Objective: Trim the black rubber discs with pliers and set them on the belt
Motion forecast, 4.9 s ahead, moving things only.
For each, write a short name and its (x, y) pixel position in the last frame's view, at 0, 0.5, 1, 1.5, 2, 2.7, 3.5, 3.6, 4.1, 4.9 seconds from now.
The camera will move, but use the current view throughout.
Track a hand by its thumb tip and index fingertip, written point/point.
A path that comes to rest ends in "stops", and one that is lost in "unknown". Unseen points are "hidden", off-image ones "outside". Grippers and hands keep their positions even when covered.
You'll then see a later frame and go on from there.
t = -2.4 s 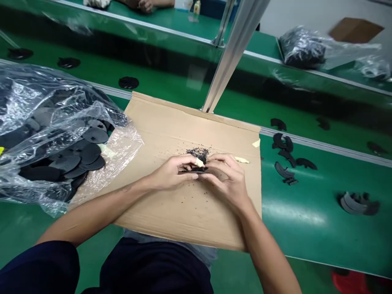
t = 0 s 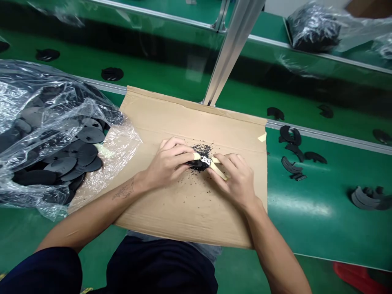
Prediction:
pliers with pale yellow handles: (213, 165) (207, 174) (222, 169) (217, 168) (216, 171) (225, 164) (218, 186) (219, 186) (222, 185) (219, 175)
black rubber disc: (196, 164) (195, 159) (194, 162) (196, 169) (197, 172) (192, 161) (198, 170) (198, 164) (198, 165) (171, 113)
left hand: (193, 160)/(199, 159) (196, 162)/(192, 155) (189, 158)/(200, 154) (192, 163)/(202, 161) (194, 166)/(204, 165) (191, 162)/(200, 157) (205, 182)/(210, 165) (198, 177)/(206, 156) (198, 162)/(196, 164) (192, 99)/(186, 97)
right hand: (209, 166)/(209, 155) (200, 180)/(200, 166) (213, 172)/(215, 158) (212, 170)/(211, 155) (214, 170)/(212, 160) (223, 160)/(222, 151) (213, 174)/(209, 176) (216, 172)/(212, 175) (215, 174)/(210, 170) (211, 171)/(211, 164)

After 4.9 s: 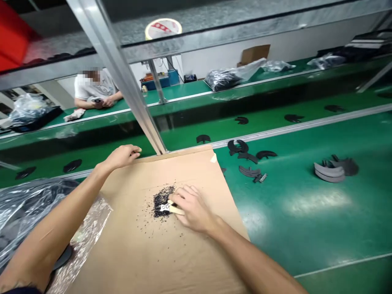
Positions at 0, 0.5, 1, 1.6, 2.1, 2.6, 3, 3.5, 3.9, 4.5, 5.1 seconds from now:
pliers with pale yellow handles: (172, 207) (174, 209) (199, 180) (183, 183) (182, 188) (170, 200) (170, 204) (170, 215) stops
black rubber disc: (130, 170) (116, 154) stops
black crescent-shaped rubber piece: (203, 138) (205, 139) (179, 160) (170, 195) (166, 200) (155, 213) (155, 214) (150, 216) stops
black rubber disc: hidden hidden hidden hidden (113, 206) (152, 210) (152, 211) (147, 216) stops
left hand: (145, 153)/(142, 154) (208, 143)/(207, 148) (175, 157)/(171, 157) (56, 218)/(71, 210) (105, 205)/(109, 191) (150, 207)/(151, 196) (152, 207)/(157, 202) (152, 220)/(153, 207) (148, 217)/(152, 206) (150, 223)/(152, 208) (148, 217)/(149, 208)
right hand: (174, 207)/(169, 199) (175, 208)/(172, 202) (183, 179)/(191, 168) (166, 189)/(174, 182) (163, 193)/(174, 189) (153, 207)/(165, 204) (153, 208)/(164, 207) (158, 216)/(155, 214) stops

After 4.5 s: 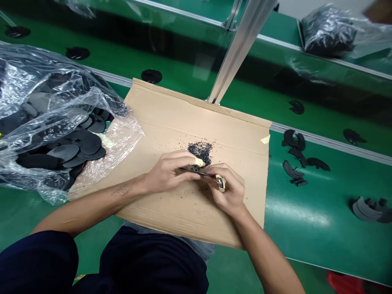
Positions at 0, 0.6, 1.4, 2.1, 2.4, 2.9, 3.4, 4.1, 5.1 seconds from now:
pliers with pale yellow handles: (220, 183) (218, 181) (215, 172) (215, 175) (214, 171) (219, 170) (213, 187) (216, 174) (215, 170)
black crescent-shaped rubber piece: (204, 174) (201, 172) (197, 169) (195, 171) (194, 172) (197, 161) (196, 168) (198, 174) (198, 173)
black rubber disc: (195, 170) (196, 169) (194, 168) (192, 171) (192, 171) (194, 160) (193, 167) (196, 173) (195, 172)
left hand: (201, 179)/(205, 165) (198, 171)/(203, 165) (198, 171)/(204, 165) (198, 174)/(205, 167) (201, 174)/(206, 167) (196, 162)/(198, 154) (189, 161)/(201, 162) (196, 169)/(203, 167) (196, 169)/(204, 169)
right hand: (207, 175)/(206, 174) (206, 174)/(203, 173) (211, 168)/(205, 161) (214, 169)/(205, 169) (214, 166)/(209, 160) (208, 167)/(207, 164) (206, 176)/(203, 174) (215, 168)/(208, 162) (218, 165)/(212, 158)

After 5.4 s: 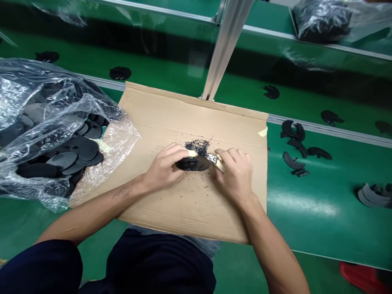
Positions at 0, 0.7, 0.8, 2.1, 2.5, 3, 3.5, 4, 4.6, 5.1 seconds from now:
pliers with pale yellow handles: (217, 162) (211, 179) (216, 177) (208, 173) (212, 177) (237, 169) (206, 182) (232, 159) (227, 168) (222, 167)
black crescent-shaped rubber piece: (196, 164) (198, 167) (199, 164) (155, 81) stops
black rubber disc: (192, 163) (194, 167) (197, 162) (155, 81) stops
black crescent-shaped rubber piece: (271, 91) (271, 91) (271, 91) (271, 91) (265, 96) (241, 137) (190, 170) (208, 165) (205, 177) (200, 173)
black rubber disc: hidden hidden hidden hidden hidden hidden hidden (113, 127) (200, 167) (196, 168)
left hand: (189, 162)/(196, 156) (195, 165)/(201, 160) (195, 156)/(200, 155) (258, 103)/(264, 100) (258, 98)/(262, 93) (234, 132)/(228, 128) (152, 147)/(150, 152) (110, 120)/(120, 123) (201, 162)/(202, 155) (195, 163)/(202, 151)
right hand: (217, 159)/(213, 152) (212, 168)/(205, 169) (214, 165)/(208, 165) (214, 169)/(212, 166) (220, 167)/(214, 165) (241, 158)/(235, 146) (199, 175)/(196, 175) (214, 153)/(217, 158) (208, 166)/(215, 169) (204, 163)/(209, 168)

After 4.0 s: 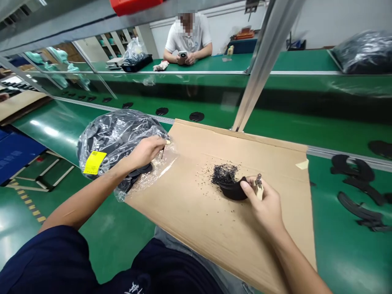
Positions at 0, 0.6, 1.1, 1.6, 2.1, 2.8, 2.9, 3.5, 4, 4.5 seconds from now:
pliers with pale yellow handles: (259, 188) (253, 195) (249, 194) (247, 196) (249, 195) (241, 204) (241, 206) (241, 207) (240, 210) (249, 202)
black crescent-shaped rubber piece: (235, 189) (231, 198) (227, 195) (226, 195) (228, 194) (226, 193) (226, 195) (227, 193) (227, 197) (226, 191)
black rubber disc: (163, 150) (227, 190) (223, 190) (223, 191) (225, 190) (218, 190) (218, 191) (220, 189) (220, 194) (219, 190)
left hand: (163, 145)/(168, 147) (228, 186)/(229, 179) (222, 186)/(229, 176) (222, 187)/(229, 177) (222, 187)/(231, 177) (226, 194)/(228, 187) (226, 195)/(229, 187) (224, 194)/(229, 187) (225, 197)/(228, 190) (225, 193)/(226, 187)
right hand: (241, 179)/(245, 185) (234, 188)/(242, 195) (231, 186)/(236, 194) (231, 186)/(236, 194) (230, 187)/(236, 194) (228, 197)/(228, 197) (230, 196)/(228, 198) (230, 197)/(227, 197) (234, 200)/(226, 197) (233, 194)/(233, 192)

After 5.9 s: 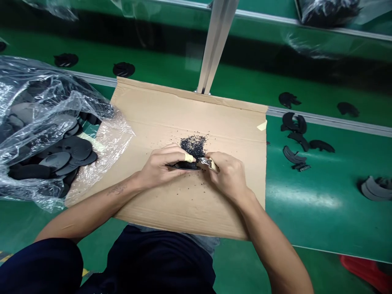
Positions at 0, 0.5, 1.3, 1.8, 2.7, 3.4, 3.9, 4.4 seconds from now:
pliers with pale yellow handles: (211, 164) (209, 158) (211, 160) (209, 160) (209, 164) (206, 162) (194, 159) (208, 160)
black crescent-shaped rubber piece: (187, 166) (188, 159) (193, 158) (192, 165) (193, 164) (188, 160) hidden hidden
black rubber disc: (184, 165) (185, 159) (189, 157) (189, 163) (190, 164) (186, 159) hidden hidden
left hand: (194, 169)/(197, 162) (191, 160)/(195, 152) (184, 157)/(191, 147) (186, 158)/(195, 154) (187, 159)/(196, 157) (185, 166)/(192, 155) unknown
right hand: (209, 160)/(204, 161) (204, 160)/(206, 147) (200, 161)/(203, 148) (205, 160)/(203, 149) (205, 161)/(202, 156) (202, 162)/(203, 150) (191, 159)/(194, 154) (200, 161)/(204, 152)

